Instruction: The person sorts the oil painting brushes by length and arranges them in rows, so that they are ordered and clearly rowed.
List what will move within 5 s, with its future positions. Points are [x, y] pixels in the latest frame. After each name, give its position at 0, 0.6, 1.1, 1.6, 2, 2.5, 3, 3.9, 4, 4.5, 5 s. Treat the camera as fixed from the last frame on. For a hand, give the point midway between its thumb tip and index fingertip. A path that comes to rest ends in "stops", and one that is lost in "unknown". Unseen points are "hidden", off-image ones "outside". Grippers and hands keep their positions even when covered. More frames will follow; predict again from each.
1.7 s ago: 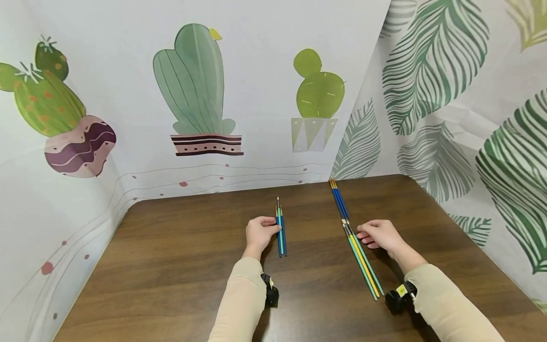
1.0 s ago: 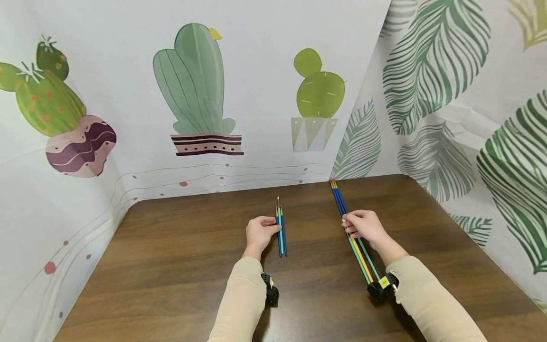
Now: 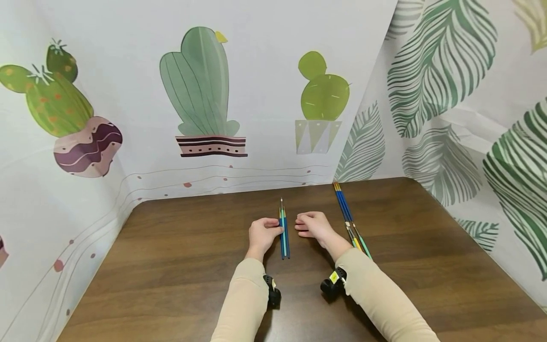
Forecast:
short blue paintbrush: [287, 233] [287, 232] [287, 232] [291, 230] [297, 228] [308, 224] [323, 219] [347, 212] [348, 211] [355, 202] [352, 201]
right hand: [300, 217] [289, 215] [283, 222] [288, 218] [296, 216] [307, 213] [322, 207] [344, 205] [346, 203] [353, 196] [352, 197]

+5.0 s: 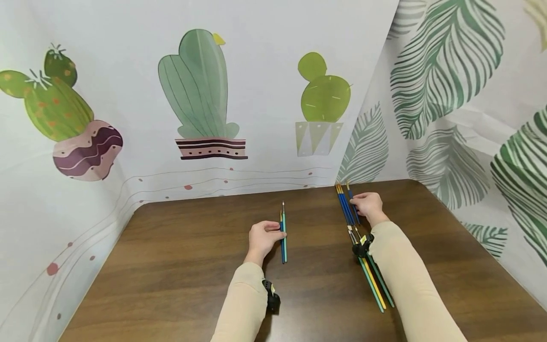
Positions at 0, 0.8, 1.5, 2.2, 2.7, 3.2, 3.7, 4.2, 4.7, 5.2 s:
right hand: [354, 200] [353, 202] [353, 202] [358, 201] [341, 206] [304, 214] [287, 215] stops

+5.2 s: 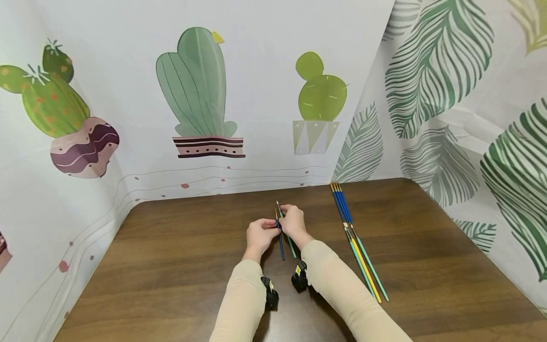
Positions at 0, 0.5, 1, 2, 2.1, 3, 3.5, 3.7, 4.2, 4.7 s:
long green paintbrush: [286, 231] [291, 225] [300, 227] [323, 228] [325, 227] [349, 225] [367, 235] [369, 236] [370, 248] [371, 257]
right hand: [282, 213] [289, 209] [295, 208] [313, 204] [315, 203] [341, 202] [357, 211] [360, 214] [362, 225] [364, 235]

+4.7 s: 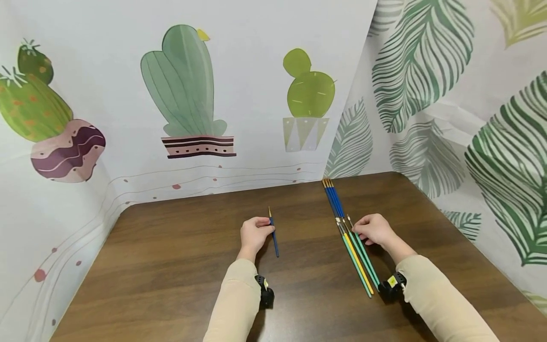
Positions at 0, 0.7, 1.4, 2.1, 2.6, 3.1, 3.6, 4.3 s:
short blue paintbrush: [273, 232] [275, 231] [272, 228] [273, 224] [287, 220] [304, 214] [313, 207] [326, 203]
left hand: [273, 224] [275, 223] [273, 224] [274, 220] [287, 215] [304, 208] [314, 200] [325, 197]
right hand: [355, 230] [355, 236] [355, 236] [359, 244] [361, 250] stops

